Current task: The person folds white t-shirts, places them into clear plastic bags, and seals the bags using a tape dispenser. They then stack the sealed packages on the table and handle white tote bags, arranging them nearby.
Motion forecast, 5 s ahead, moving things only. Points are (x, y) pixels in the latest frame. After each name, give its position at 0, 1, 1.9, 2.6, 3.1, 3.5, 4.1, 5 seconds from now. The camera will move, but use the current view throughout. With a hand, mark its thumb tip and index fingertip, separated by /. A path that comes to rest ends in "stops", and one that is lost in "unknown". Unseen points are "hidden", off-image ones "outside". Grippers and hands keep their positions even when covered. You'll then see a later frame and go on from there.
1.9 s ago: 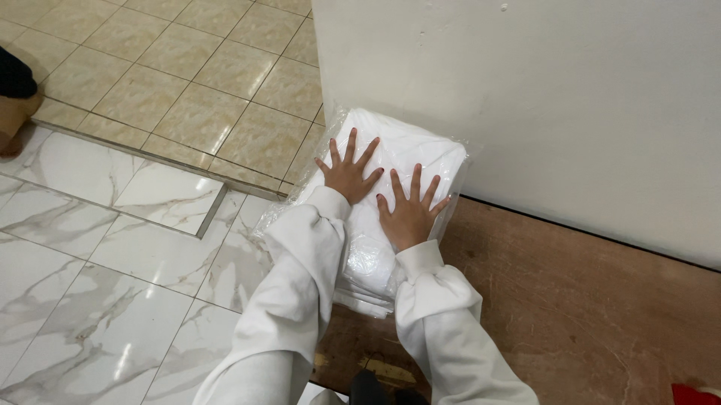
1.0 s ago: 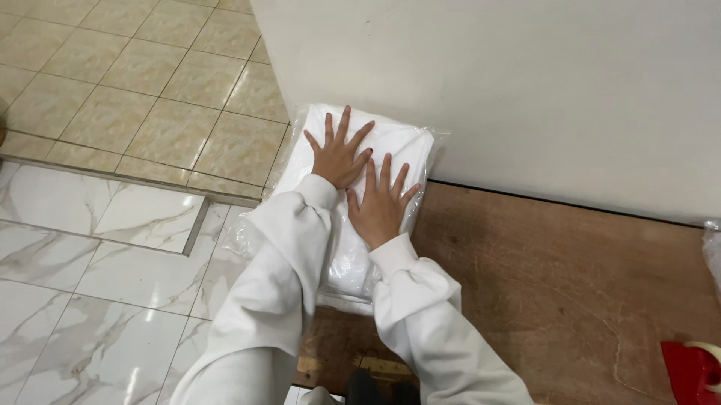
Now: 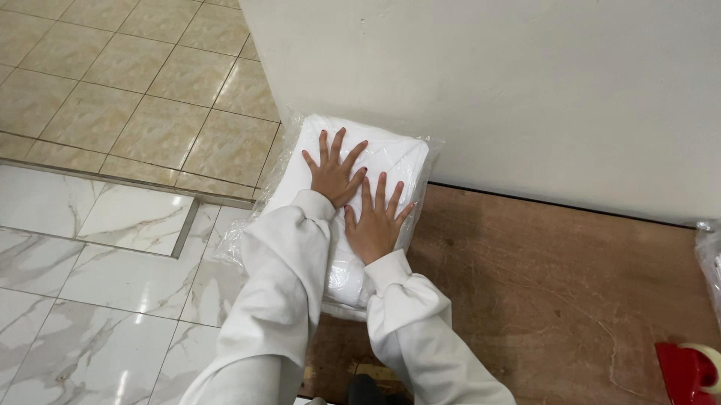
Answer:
left hand: (365, 168)/(366, 143) (362, 170)/(364, 145) (364, 168)/(366, 142) (276, 171)/(270, 187) (346, 171)/(315, 153) (606, 270)/(587, 252) outside outside
right hand: (348, 207)/(366, 180) (346, 210)/(363, 182) (346, 208)/(365, 179) (402, 200)/(409, 197) (449, 225)/(453, 225) (585, 279)/(580, 266) outside outside

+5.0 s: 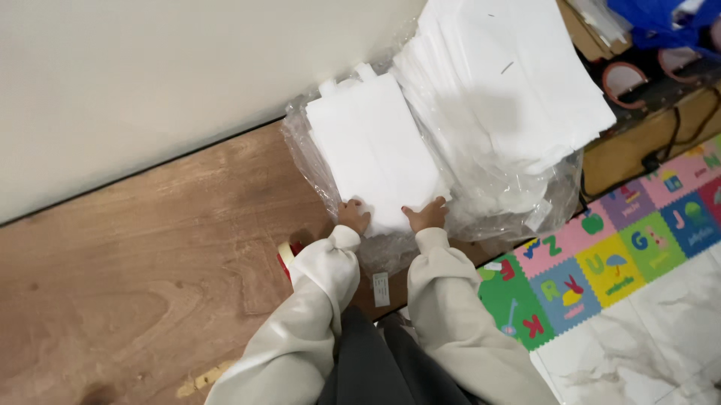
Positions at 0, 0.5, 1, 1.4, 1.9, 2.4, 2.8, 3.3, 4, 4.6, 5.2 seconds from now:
red tape dispenser: (287, 259) (287, 259) (287, 259) (287, 259) (287, 259) (287, 259) (287, 259) (287, 259) (289, 263) (330, 272) (334, 274)
white tote bag: (375, 152) (379, 149) (376, 152) (380, 159) (249, 222) (197, 291) (185, 251) (172, 252) (200, 261) (190, 268) (190, 268)
left hand: (367, 213)/(358, 205) (355, 184)/(342, 195) (325, 154)/(318, 160) (335, 143)/(330, 133) (147, 112)/(172, 113) (119, 213)/(101, 213) (106, 202)/(89, 208) (185, 245)/(168, 223) (208, 261)/(196, 231) (291, 220)/(285, 194) (337, 155)/(319, 148)
right hand: (403, 208)/(437, 202) (420, 185)/(420, 178) (413, 205)/(414, 190) (413, 224)/(412, 206) (276, 285)/(287, 251) (257, 337)/(250, 345) (236, 296)/(241, 283) (212, 320)/(201, 292) (272, 271)/(277, 231) (299, 254)/(326, 227) (415, 153)/(427, 150)

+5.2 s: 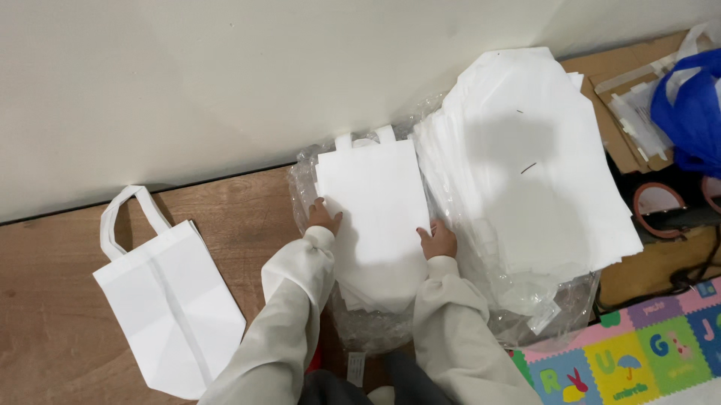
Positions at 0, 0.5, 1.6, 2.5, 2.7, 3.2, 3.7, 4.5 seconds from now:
white tote bag: (377, 219) (373, 239) (152, 315) (185, 305) (193, 306) (175, 309) (164, 312) (164, 312)
left hand: (339, 213)/(322, 202) (318, 159)/(324, 173) (56, 218)/(40, 209) (99, 269)/(93, 257) (115, 272)/(116, 260) (100, 256)/(74, 238) (323, 198)/(316, 184) (340, 204)/(333, 194)
right hand: (417, 229)/(432, 227) (411, 252)/(412, 240) (193, 305)/(204, 279) (216, 296)/(219, 271) (218, 297)/(220, 273) (211, 283)/(226, 258) (399, 233)/(429, 220) (426, 225)/(431, 220)

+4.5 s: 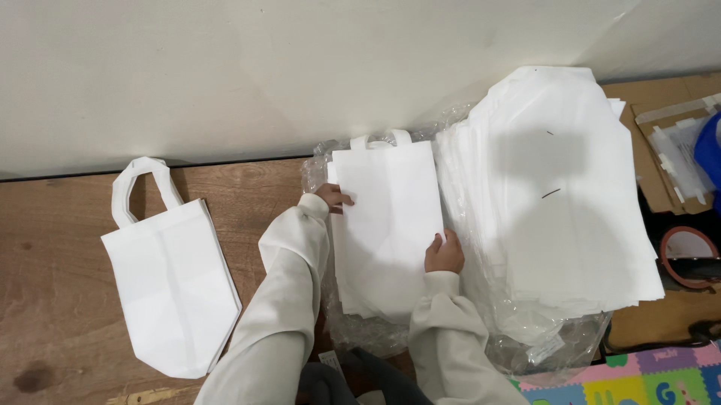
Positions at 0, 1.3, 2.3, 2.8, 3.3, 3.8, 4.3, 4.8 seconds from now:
white tote bag: (389, 225) (205, 271) (241, 279) (209, 274) (178, 280) stops
white tote bag: hidden (374, 227) (374, 227) (374, 227) (387, 219) (383, 226) (388, 225) (234, 248)
left hand: (354, 203)/(348, 192) (67, 201)/(56, 193) (130, 242)/(129, 229) (140, 203)/(99, 180) (347, 202)/(334, 185) (329, 176)/(318, 187) (334, 182)/(322, 192) (119, 132)/(162, 140)
right hand: (439, 236)/(445, 232) (201, 283)/(207, 263) (218, 291)/(228, 271) (275, 237)/(292, 217) (417, 237)/(440, 233) (427, 221)/(435, 218) (435, 220)/(439, 212) (304, 239)/(304, 240)

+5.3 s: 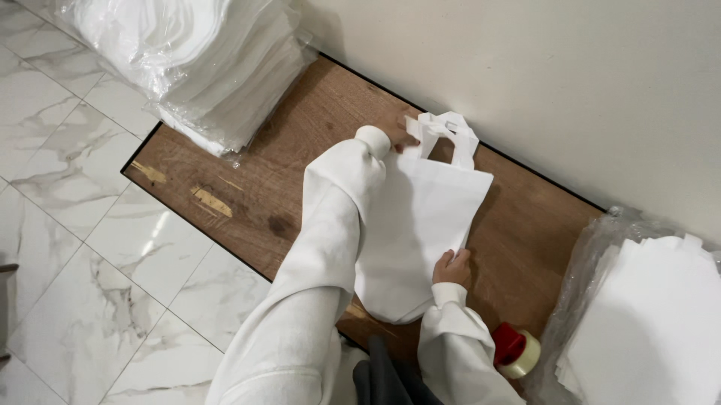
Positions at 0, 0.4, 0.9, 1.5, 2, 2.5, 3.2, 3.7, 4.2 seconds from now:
white tote bag: (415, 234) (413, 240) (415, 241) (427, 243) (409, 231) (409, 231) hidden hidden hidden
white tote bag: (648, 332) (648, 332) (648, 332) (648, 332) (648, 332) (650, 338) (612, 267) (414, 238) (415, 236)
left hand: (420, 140)/(414, 122) (425, 145)/(421, 130) (421, 177)/(431, 139) (458, 159)/(465, 130) (576, 258)/(580, 244) (627, 285)/(599, 269) (720, 163)/outside (416, 155)/(422, 118) (419, 157)/(429, 144)
right hand: (450, 252)/(455, 257) (447, 251)/(451, 261) (450, 253)/(467, 250) (517, 254)/(534, 244) (662, 381)/(699, 397) (707, 394)/(719, 375) (595, 335)/(594, 306) (437, 264)/(449, 256) (436, 271)/(458, 248)

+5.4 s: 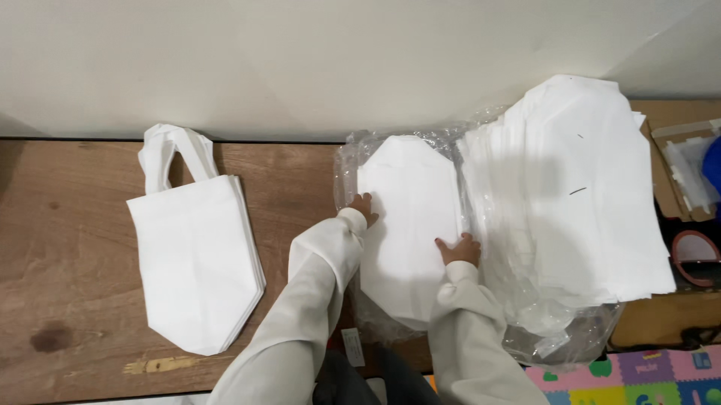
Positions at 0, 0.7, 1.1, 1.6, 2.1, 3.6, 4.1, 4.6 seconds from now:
white tote bag: (408, 231) (424, 226) (309, 224) (153, 264) (172, 256) (195, 249) stops
stack of white tote bags: (408, 234) (408, 234) (408, 234) (408, 234) (408, 234) (409, 210) (412, 204) (449, 216)
left hand: (377, 215)/(369, 199) (364, 165)/(371, 185) (255, 106)/(247, 102) (120, 179)/(107, 154) (175, 224)/(173, 196) (384, 207)/(357, 200) (402, 200)/(391, 189) (387, 179)/(380, 178)
right hand: (438, 241)/(463, 238) (478, 204)/(487, 195) (374, 211)/(378, 202) (230, 251)/(242, 243) (235, 251)/(245, 234) (429, 240)/(438, 225) (431, 221)/(437, 221) (492, 178)/(471, 180)

